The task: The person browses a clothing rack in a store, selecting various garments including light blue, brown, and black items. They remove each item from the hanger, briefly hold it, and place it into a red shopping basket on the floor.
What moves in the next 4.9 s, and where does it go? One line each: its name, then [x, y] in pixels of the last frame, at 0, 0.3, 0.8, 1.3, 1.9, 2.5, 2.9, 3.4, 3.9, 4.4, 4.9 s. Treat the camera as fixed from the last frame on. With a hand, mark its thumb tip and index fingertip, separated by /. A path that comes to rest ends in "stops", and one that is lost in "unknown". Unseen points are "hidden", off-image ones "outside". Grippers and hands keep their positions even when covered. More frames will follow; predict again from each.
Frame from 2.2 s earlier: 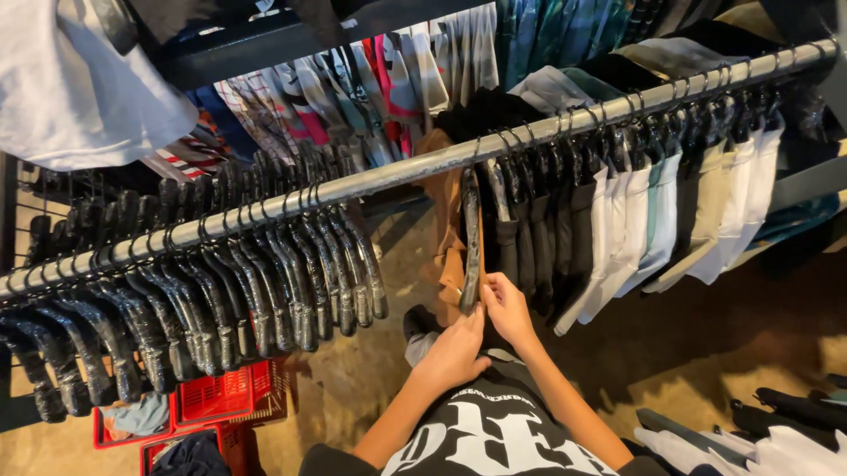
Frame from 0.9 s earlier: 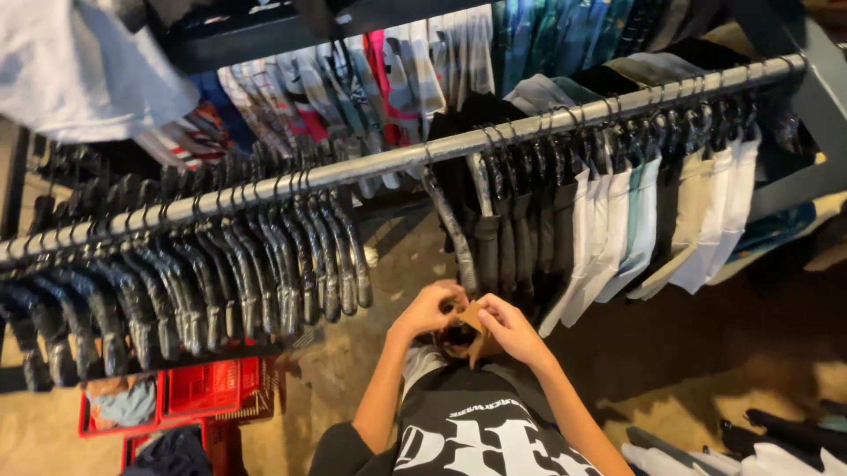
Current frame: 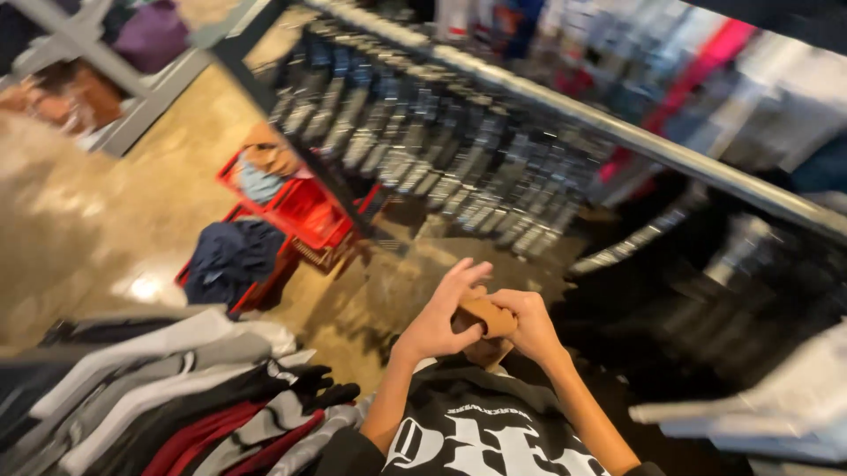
brown garment: [487, 321] [427, 288] [333, 234] [261, 153] [213, 97] [248, 164] stops
left hand: [479, 328]/[491, 279] [373, 306]/[366, 269] [247, 222]/[247, 212] [150, 126]/[130, 109] [91, 50]/[52, 25] [195, 139]/[197, 125] [178, 127]/[179, 115] [210, 170]/[211, 158] [259, 246]/[263, 237] [408, 284]/[416, 279] [604, 330]/[622, 321]
right hand: [490, 318]/[481, 301] [385, 271]/[373, 256] [234, 236]/[228, 191] [179, 133]/[171, 121] [99, 58]/[99, 36] [221, 155]/[223, 146] [184, 130]/[183, 120] [215, 165]/[215, 159] [265, 242]/[269, 240] [416, 284]/[420, 283] [621, 329]/[623, 328]

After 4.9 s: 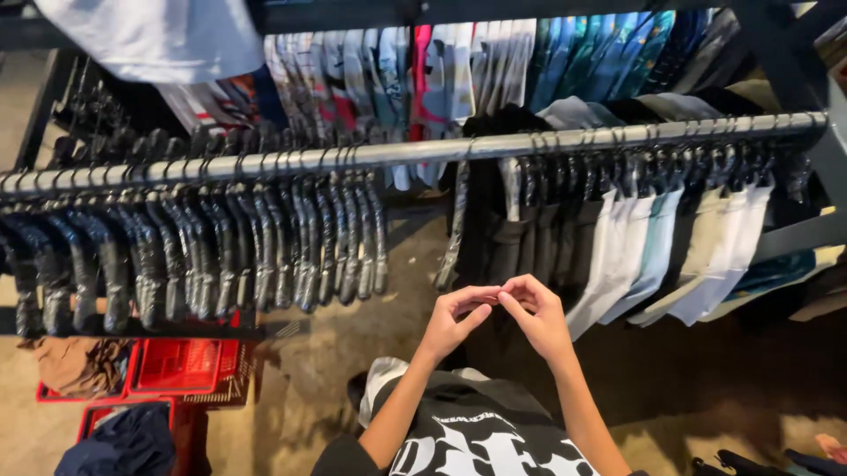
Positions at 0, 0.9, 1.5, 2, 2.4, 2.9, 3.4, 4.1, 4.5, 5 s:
black garment: [500, 238] [500, 238] [500, 238] [490, 231] [472, 238] [457, 226] [464, 225] [495, 230] [484, 243] [476, 259]
plastic-wrapped dark hanger: [457, 222] [398, 205] [396, 235] stops
plastic-wrapped silvery hanger: [511, 189] [511, 189] [511, 189] [511, 189] [501, 195] [498, 190] [501, 194] [517, 198] [511, 219] [508, 233]
left hand: [489, 309]/[497, 291] [413, 247]/[400, 211] [456, 245]/[446, 216] [491, 203]/[477, 183] [464, 235]/[458, 226] [450, 242]/[448, 239] [452, 241]/[449, 235] [528, 271]/[508, 215] [501, 280]/[491, 260] [496, 309]/[495, 292]
right hand: [502, 296]/[504, 293] [388, 212]/[391, 191] [448, 240]/[447, 227] [503, 252]/[507, 237] [483, 237]/[484, 224] [449, 231]/[459, 227] [462, 231]/[464, 231] [512, 271]/[517, 254] [503, 274]/[504, 260] [497, 291]/[490, 281]

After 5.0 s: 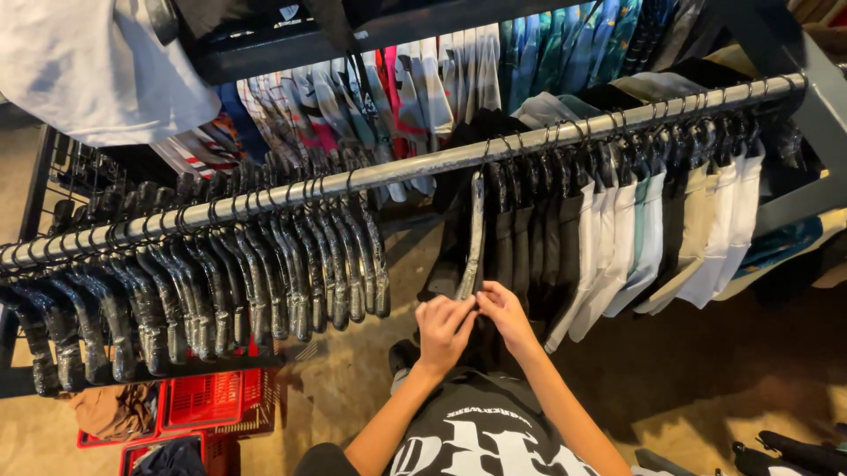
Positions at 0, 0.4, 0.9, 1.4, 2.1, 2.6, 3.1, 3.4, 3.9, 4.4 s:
black garment: [455, 264] [477, 282] [480, 293] [474, 328] [375, 393] [240, 427] [111, 432] [40, 419] outside [62, 402]
plastic-wrapped silvery hanger: [474, 238] [466, 255] [468, 249] [488, 222] [488, 222] hidden hidden hidden hidden hidden
left hand: [472, 315]/[468, 298] [464, 315]/[464, 310] [476, 244]/[464, 213] [459, 301]/[455, 284] [323, 411]/[331, 399] outside outside outside outside [54, 443]/[55, 424]
right hand: [477, 296]/[471, 286] [494, 281]/[487, 279] [494, 286]/[492, 290] [507, 325]/[499, 317] [336, 430]/[335, 411] outside outside outside outside outside

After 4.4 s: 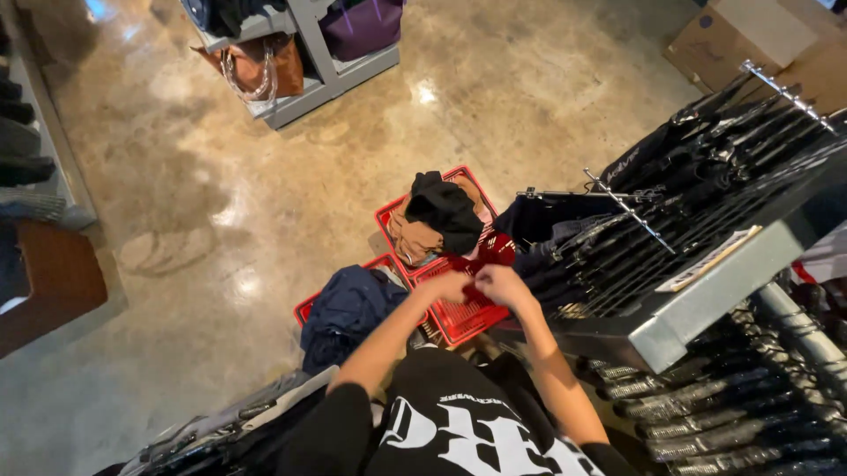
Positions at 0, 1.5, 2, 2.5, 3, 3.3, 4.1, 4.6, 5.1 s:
left hand: [463, 303]/[473, 288] outside outside/[463, 436] [468, 443]/[463, 396] [468, 432]/[465, 387] [470, 433]/[469, 389] outside/[491, 441] outside outside
right hand: [477, 285]/[478, 278] outside [457, 467]/[452, 458] [455, 427]/[449, 418] [455, 414]/[452, 406] [459, 415]/[456, 407] [482, 473]/[479, 461] outside outside

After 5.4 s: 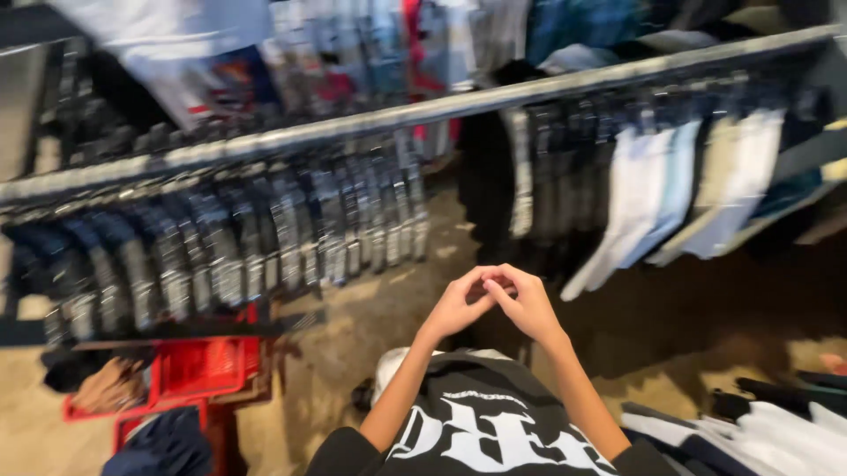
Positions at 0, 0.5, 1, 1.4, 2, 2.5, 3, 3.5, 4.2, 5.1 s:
black garment: [540, 198] [540, 198] [540, 198] [540, 198] [523, 186] [515, 197] [526, 175] [516, 172] [513, 169] [526, 157]
plastic-wrapped silvery hanger: [520, 172] [521, 151] [477, 152] [420, 171] [428, 184] stops
plastic-wrapped black hanger: hidden [544, 128] [544, 128] [544, 128] [544, 128] [539, 130] [565, 108] [557, 101] [567, 85] [595, 87]
left hand: [497, 294]/[502, 272] [538, 194]/[537, 164] [498, 173]/[481, 130] [450, 210]/[431, 158] [511, 150]/[496, 144] [495, 179]/[487, 177] [499, 188]/[494, 184] [504, 201]/[501, 196] [496, 188]/[492, 186] [529, 190]/[527, 185]
right hand: [490, 284]/[486, 278] [541, 188]/[548, 171] [480, 161]/[492, 122] [431, 190]/[428, 154] [564, 196]/[562, 181] [566, 190]/[562, 182] [554, 182]/[569, 158] [541, 180]/[561, 163] [506, 190]/[511, 179] [538, 200]/[541, 185]

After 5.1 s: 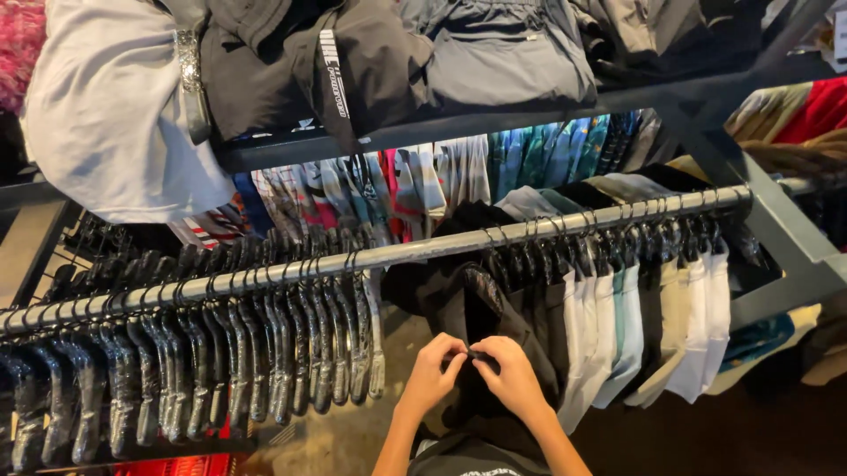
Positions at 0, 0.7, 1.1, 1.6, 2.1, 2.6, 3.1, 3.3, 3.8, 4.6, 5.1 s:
black garment: [466, 317] [466, 313] [460, 315] [472, 319] [489, 328] [488, 329] [485, 321] [483, 339] [491, 362] [441, 445] outside
plastic-wrapped black hanger: [487, 291] [486, 286] [478, 289] [486, 289] [489, 289] [496, 284] [499, 304] [496, 316] [480, 341] [485, 309] [485, 309]
left hand: [463, 355]/[461, 349] [455, 358]/[459, 341] [447, 360]/[445, 350] [459, 353]/[462, 338] [450, 343]/[447, 336] [477, 358]/[464, 332] [509, 370]/[494, 356] [514, 418]/[506, 394] [490, 399]/[481, 358] [415, 433]/[420, 420] outside
right hand: [475, 363]/[477, 348] [468, 358]/[472, 347] [458, 371]/[459, 354] [471, 353]/[473, 345] [536, 336]/[536, 322] [505, 367]/[507, 360] [512, 364]/[511, 346] [510, 373]/[508, 361] [504, 361]/[505, 359] [462, 457]/[460, 444] outside

